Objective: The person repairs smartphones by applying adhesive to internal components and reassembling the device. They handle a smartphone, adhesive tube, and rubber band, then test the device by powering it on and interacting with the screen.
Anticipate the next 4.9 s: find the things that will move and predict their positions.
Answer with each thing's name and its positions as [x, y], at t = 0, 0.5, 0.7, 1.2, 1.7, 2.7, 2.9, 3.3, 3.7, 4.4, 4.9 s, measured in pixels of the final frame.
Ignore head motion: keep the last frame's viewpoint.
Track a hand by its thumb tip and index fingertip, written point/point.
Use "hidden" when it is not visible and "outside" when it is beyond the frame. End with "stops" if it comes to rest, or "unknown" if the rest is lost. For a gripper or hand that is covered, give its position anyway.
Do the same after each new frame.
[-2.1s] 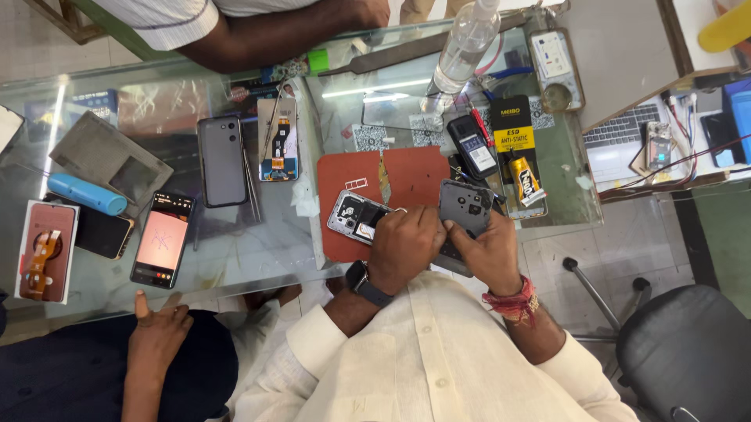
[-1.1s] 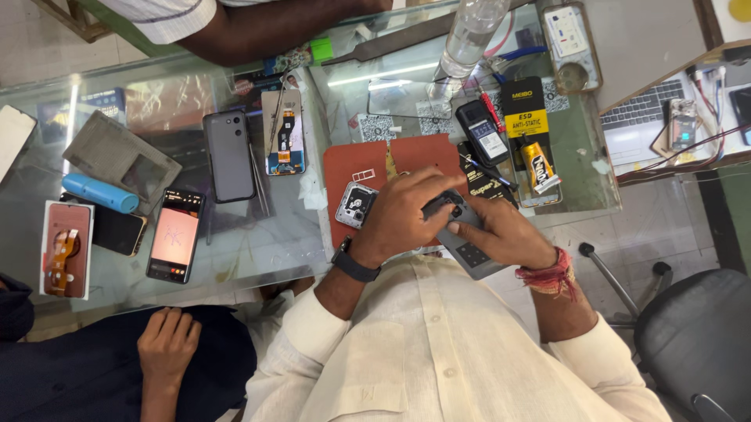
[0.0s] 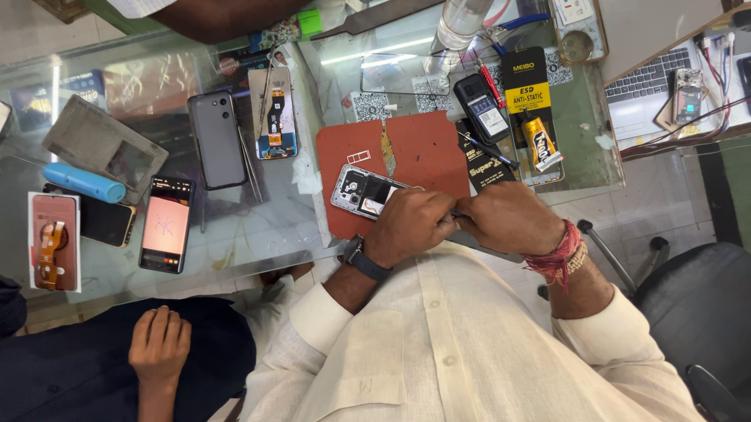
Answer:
phone back cover, white outside and grey inside: [462, 227] [460, 231] [460, 239] [460, 243] [456, 223] [455, 211] [451, 209] [443, 200] [442, 193] [445, 182] [442, 180]
left hand: [455, 222]/[443, 214] [455, 221]/[443, 215] [453, 227]/[441, 222] [453, 229]/[442, 227] [432, 196]/[437, 188] [436, 189]/[440, 177] [435, 188]/[444, 175] [432, 183]/[440, 168] [434, 165]/[440, 154] [429, 159]/[435, 147] [435, 163]/[439, 145]
right hand: [458, 222]/[470, 219] [459, 225]/[466, 219] [459, 228]/[467, 225] [461, 232]/[472, 231] [453, 190]/[452, 168] [459, 178]/[459, 170] [454, 178]/[456, 171] [452, 175]/[455, 168] [444, 161]/[453, 159] [459, 154]/[459, 150] [448, 156]/[450, 153]

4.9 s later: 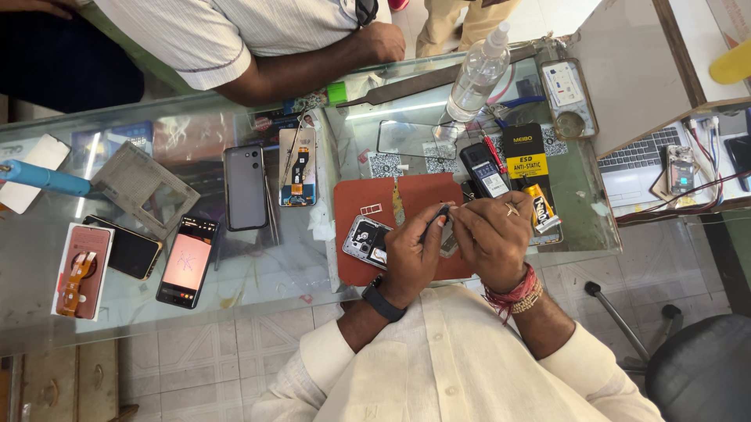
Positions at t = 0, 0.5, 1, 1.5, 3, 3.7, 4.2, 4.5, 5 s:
phone back cover, white outside and grey inside: [447, 234] [446, 233] [453, 231] [454, 227] [447, 218] [448, 249] [440, 273] [416, 234] [417, 235]
smartphone under repair: [368, 243] [368, 243] [368, 243] [368, 243] [368, 243] [368, 243] [368, 243] [368, 243] [387, 251]
left hand: [441, 218]/[445, 202] [443, 221]/[445, 204] [451, 226]/[452, 205] [450, 225]/[451, 206] [440, 216]/[441, 192] [429, 219]/[433, 219] [348, 265]/[344, 240] [348, 262]/[337, 247] [376, 238]/[386, 196]
right hand: [454, 212]/[455, 210] [449, 210]/[459, 204] [461, 215]/[466, 214] [460, 219]/[464, 219] [449, 224]/[451, 226] [478, 236]/[470, 202] [462, 287]/[448, 250] [429, 260]/[425, 231] [425, 261]/[422, 238]

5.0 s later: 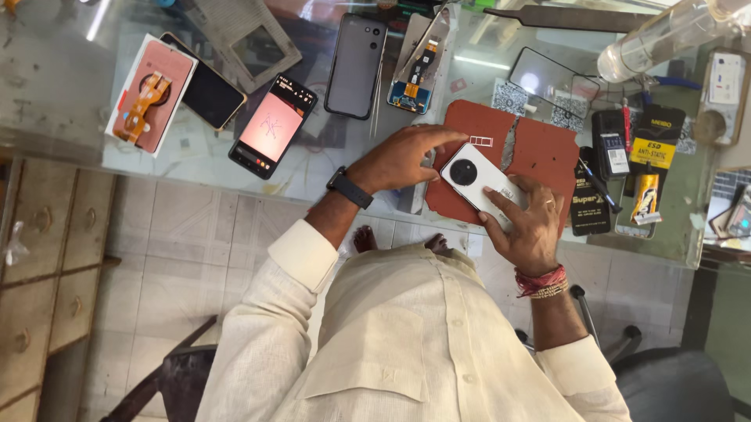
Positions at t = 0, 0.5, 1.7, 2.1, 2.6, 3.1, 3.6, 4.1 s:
phone back cover, white outside and grey inside: [483, 186] [488, 189] [479, 192] [475, 192] [470, 191] [469, 188] [463, 188] [455, 191]
left hand: [439, 176]/[468, 136] [450, 179]/[490, 143] [438, 180]/[476, 147] [432, 184]/[470, 149] [429, 188]/[459, 142] [425, 179]/[455, 148] [427, 186]/[448, 144] [419, 191]/[438, 146]
right hand: [479, 214]/[488, 191] [479, 216]/[488, 192] [487, 241]/[531, 195] [483, 237]/[528, 202] [481, 236]/[521, 199] [475, 229]/[510, 196] [519, 180]/[520, 174] [506, 167]/[511, 165]

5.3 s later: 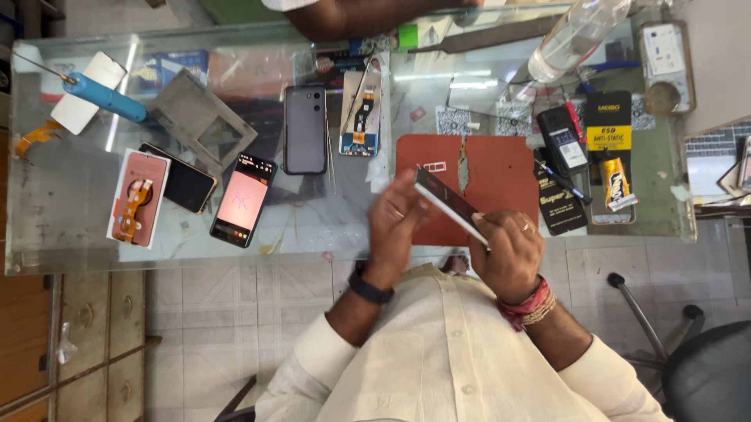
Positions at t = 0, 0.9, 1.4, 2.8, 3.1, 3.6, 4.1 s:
phone back cover, white outside and grey inside: [451, 215] [441, 203] [430, 190] hidden hidden hidden hidden
smartphone under repair: [452, 205] [430, 208] [422, 200] [429, 174] [437, 177] [441, 187] [441, 190]
left hand: [428, 194]/[418, 168] [429, 202]/[423, 190] [430, 197]/[423, 182] [399, 157]/[405, 136] [428, 170]/[423, 140] [429, 176]/[434, 158] [430, 179]/[433, 157]
right hand: [475, 220]/[476, 218] [446, 220]/[457, 206] [447, 213]/[448, 202] [473, 212]/[469, 182] [477, 209]/[472, 176] [472, 217]/[468, 187] [474, 219]/[473, 214]

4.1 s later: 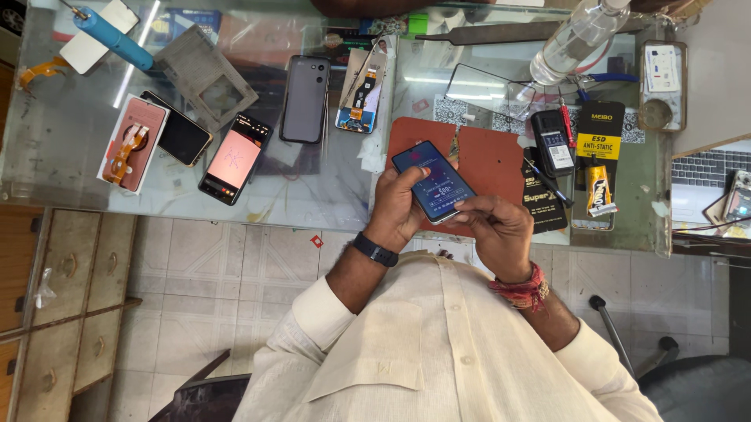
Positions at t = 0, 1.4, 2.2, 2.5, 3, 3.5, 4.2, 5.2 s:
smartphone under repair: [433, 182] [432, 162] [431, 163] [443, 171] [450, 182] [448, 186] [461, 198] [421, 173]
left hand: [424, 169]/[430, 149] [431, 161]/[428, 145] [439, 167]/[421, 140] [452, 179]/[438, 153] [453, 195]/[446, 178] [447, 197]/[446, 178] [447, 201]/[453, 186] [419, 177]/[406, 152]
right hand: [460, 213]/[460, 207] [456, 202]/[455, 185] [462, 213]/[467, 193] [460, 212]/[463, 198] [471, 199]/[486, 167] [462, 202]/[472, 166] [456, 207]/[465, 184] [445, 200]/[453, 174]

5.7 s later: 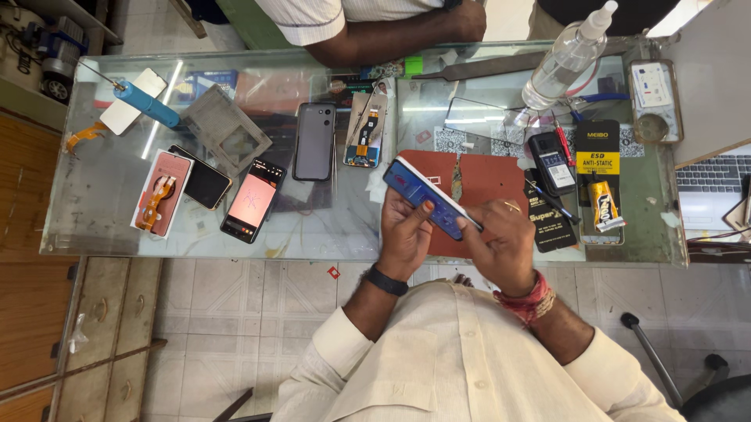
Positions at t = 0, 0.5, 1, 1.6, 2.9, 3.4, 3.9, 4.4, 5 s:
phone back cover, white outside and grey inside: hidden [434, 231] [447, 251] [450, 256] [496, 223] [491, 220] [370, 261] [388, 233] [343, 233]
smartphone under repair: [431, 199] [436, 231] [441, 250] [438, 245] [407, 217] [412, 220] [422, 225] stops
left hand: [429, 201]/[418, 177] [407, 214]/[445, 197] [432, 227]/[462, 236] [429, 231]/[459, 225] [403, 217]/[386, 220] [407, 231]/[381, 237] [375, 255]/[378, 233] [385, 215]/[393, 203] [349, 218]/[309, 189]
right hand: [460, 221]/[460, 210] [452, 216]/[452, 198] [461, 203]/[452, 204] [469, 237]/[462, 212] [537, 224]/[549, 227] [539, 227]/[547, 237] [474, 207]/[487, 182] [592, 234]/[624, 226] [634, 241]/[619, 232]

